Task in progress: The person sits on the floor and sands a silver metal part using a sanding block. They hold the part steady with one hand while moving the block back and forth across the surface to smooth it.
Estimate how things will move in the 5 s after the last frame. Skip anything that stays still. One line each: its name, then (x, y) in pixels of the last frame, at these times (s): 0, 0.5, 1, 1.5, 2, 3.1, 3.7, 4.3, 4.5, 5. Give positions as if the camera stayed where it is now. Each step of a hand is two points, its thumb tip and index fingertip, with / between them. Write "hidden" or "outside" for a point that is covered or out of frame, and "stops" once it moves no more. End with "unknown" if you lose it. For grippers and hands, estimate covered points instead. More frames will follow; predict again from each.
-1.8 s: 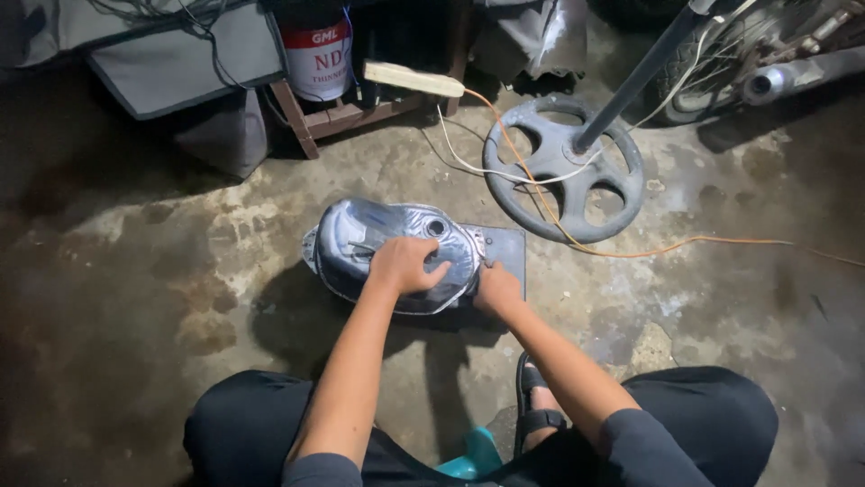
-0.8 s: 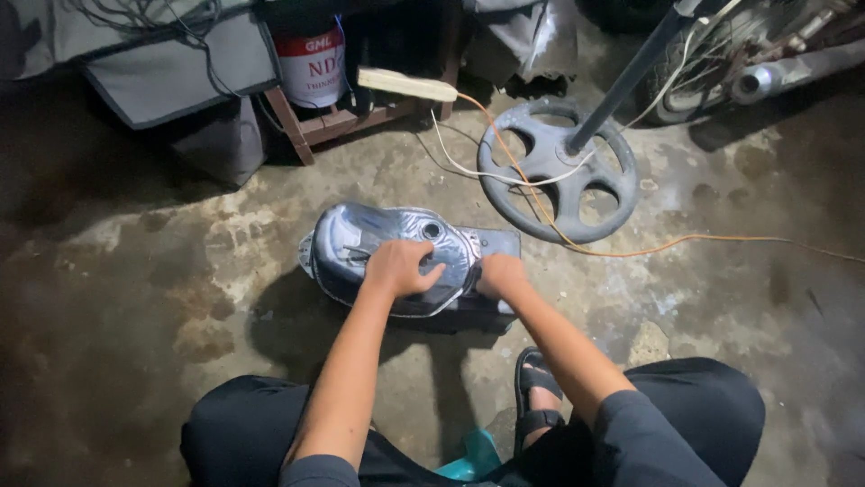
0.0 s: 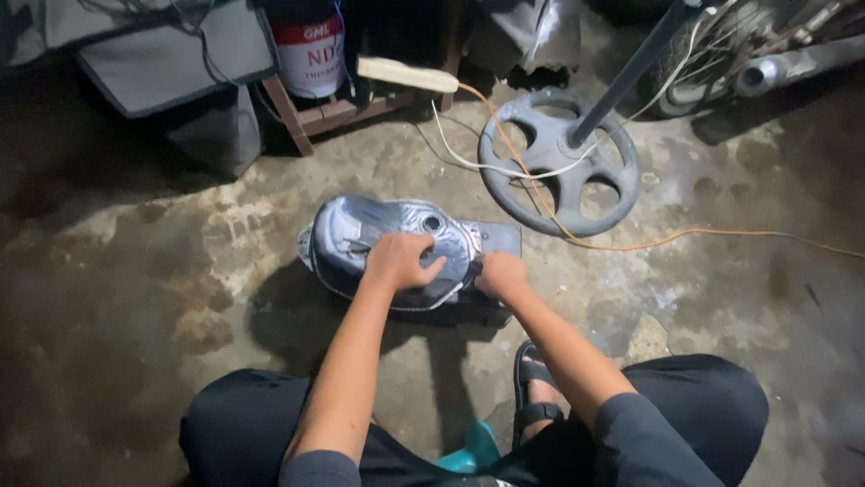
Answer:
folded piece of sandpaper: (477, 269) (481, 271) hidden hidden hidden hidden hidden hidden hidden (516, 249)
right hand: (477, 279)/(487, 269) (483, 284)/(491, 276) (474, 273)/(479, 274) (471, 271)/(474, 274) (467, 273)/(475, 275) (474, 267)/(476, 271) (467, 267)/(473, 271) (471, 270)/(472, 276) (477, 269)/(479, 272) (517, 262)/(518, 253)

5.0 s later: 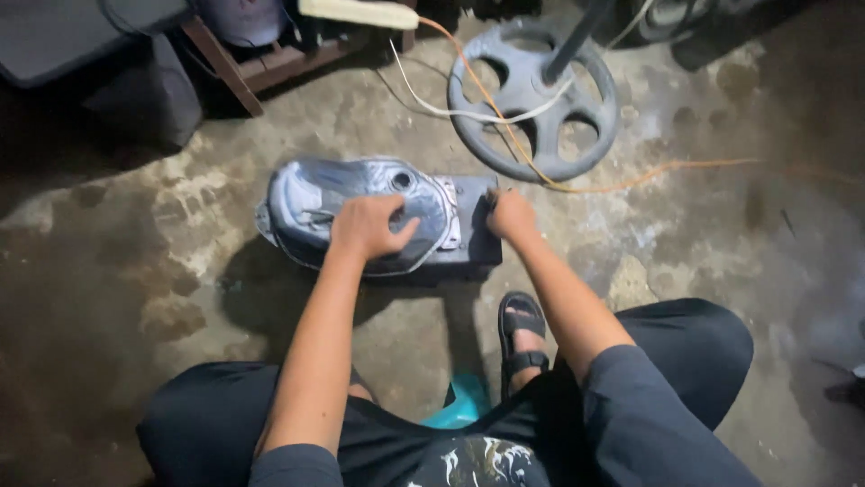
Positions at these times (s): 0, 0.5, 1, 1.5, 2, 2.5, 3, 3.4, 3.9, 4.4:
folded piece of sandpaper: (492, 199) (492, 206) (459, 236) (452, 262) (454, 258) (469, 262) (465, 270) (459, 258) (461, 277) (463, 266)
left hand: (417, 225)/(396, 217) (415, 224)/(395, 219) (400, 211)/(391, 203) (359, 190)/(332, 160) (358, 197)/(346, 167) stops
right hand: (494, 213)/(495, 204) (480, 209)/(481, 195) (447, 241)/(452, 235) (447, 271)/(442, 249) (446, 262)/(443, 246) (460, 254)/(458, 244) (458, 263)/(450, 259) (451, 264)/(449, 245) (454, 258)/(453, 262) (441, 265)/(453, 268)

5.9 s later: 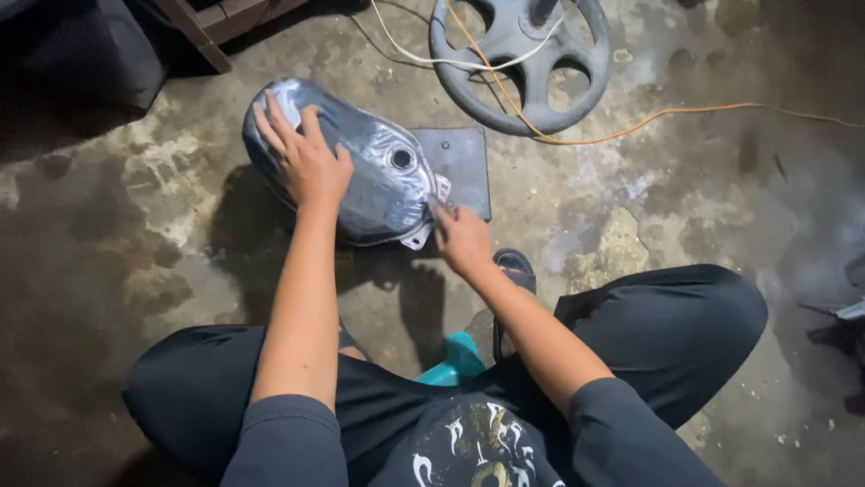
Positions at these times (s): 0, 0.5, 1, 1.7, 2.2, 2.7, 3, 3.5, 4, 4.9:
folded piece of sandpaper: (441, 215) (436, 202) (436, 202) (439, 183) (440, 182) (440, 184) (438, 191) (442, 177) (472, 215) (449, 175)
left hand: (334, 147)/(320, 120) (342, 153)/(324, 119) (343, 154)/(326, 120) stops
right hand: (437, 228)/(429, 198) (440, 211)/(437, 199) (442, 209)/(438, 199) (441, 194)/(437, 183) (442, 198)/(437, 180) (440, 198)/(436, 182) (443, 204)/(436, 186) (440, 192)/(436, 172) (470, 224)/(473, 214) (439, 175)/(449, 163)

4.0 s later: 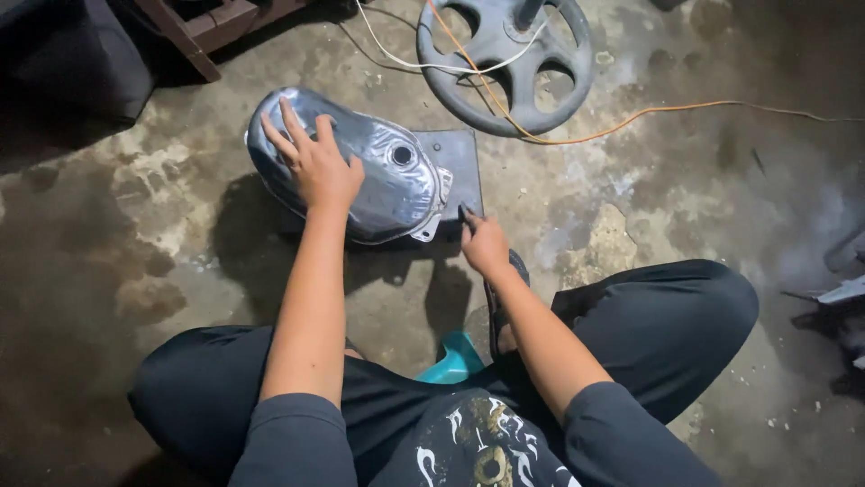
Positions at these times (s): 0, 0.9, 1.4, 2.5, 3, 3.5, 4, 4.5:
folded piece of sandpaper: (466, 218) (443, 178) (460, 198) (511, 192) (490, 184) (428, 177) (434, 180) (435, 198)
left hand: (345, 160)/(328, 129) (346, 161)/(331, 131) (344, 158)/(327, 129) (522, 162)/(514, 150) (365, 135)/(354, 102) (342, 128)/(320, 107) (346, 127)/(327, 115) (349, 117)/(359, 109)
right hand: (464, 226)/(467, 216) (433, 178)/(442, 166) (460, 195)/(462, 194) (553, 173)/(502, 167) (484, 199)/(483, 183) (420, 190)/(431, 166) (427, 200)/(436, 167) (431, 218)/(436, 185)

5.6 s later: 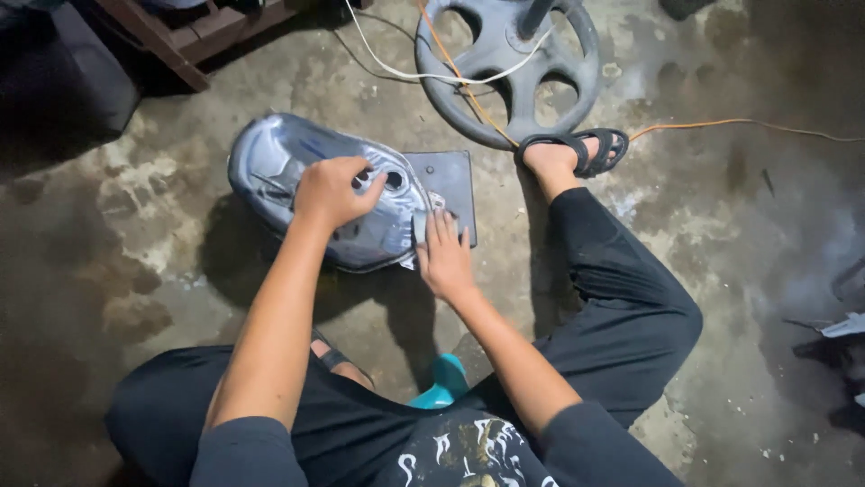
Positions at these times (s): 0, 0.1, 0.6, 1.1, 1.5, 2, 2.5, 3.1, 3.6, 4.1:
silver metal fuel tank: (333, 193) (332, 192) (327, 194) (331, 197) (333, 198) (337, 193) (335, 188) (331, 195) (315, 196) (324, 209)
folded piece of sandpaper: (424, 227) (425, 222) (427, 193) (429, 215) (429, 221) (431, 207) (429, 187) (425, 200) (415, 172) (418, 203)
left hand: (384, 179)/(369, 172) (384, 177)/(370, 172) (375, 187)/(364, 181) (376, 186)/(366, 181) (375, 178)/(367, 179) (379, 194)/(371, 186) (393, 183)/(379, 180) (386, 200)/(357, 203) (381, 183)/(357, 186) (385, 216)/(349, 215)
right hand: (417, 247)/(428, 215) (419, 240)/(428, 211) (418, 210)/(431, 182) (425, 233)/(434, 202) (422, 243)/(433, 211) (425, 226)/(437, 197) (423, 205)/(433, 177) (418, 219)/(430, 192) (409, 186)/(419, 162) (414, 220)/(422, 192)

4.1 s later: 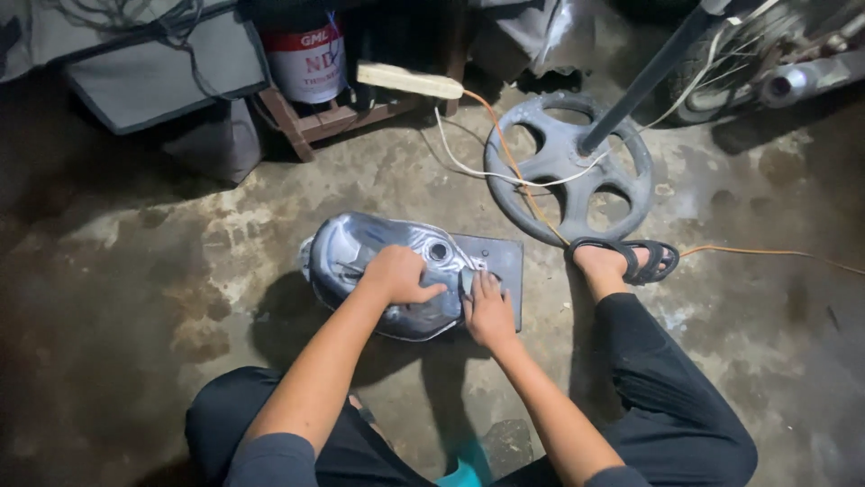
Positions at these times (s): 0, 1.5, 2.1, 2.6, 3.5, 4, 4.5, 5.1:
folded piece of sandpaper: (470, 283) (472, 283) (473, 279) (478, 270) (470, 275) (471, 277) (476, 264) (471, 281)
right hand: (465, 298)/(475, 274) (466, 299)/(477, 275) (470, 294)/(480, 270) (479, 285)/(484, 261) (474, 290)/(476, 267) (479, 291)/(477, 269) (477, 278)/(481, 260) (477, 298)/(478, 273)

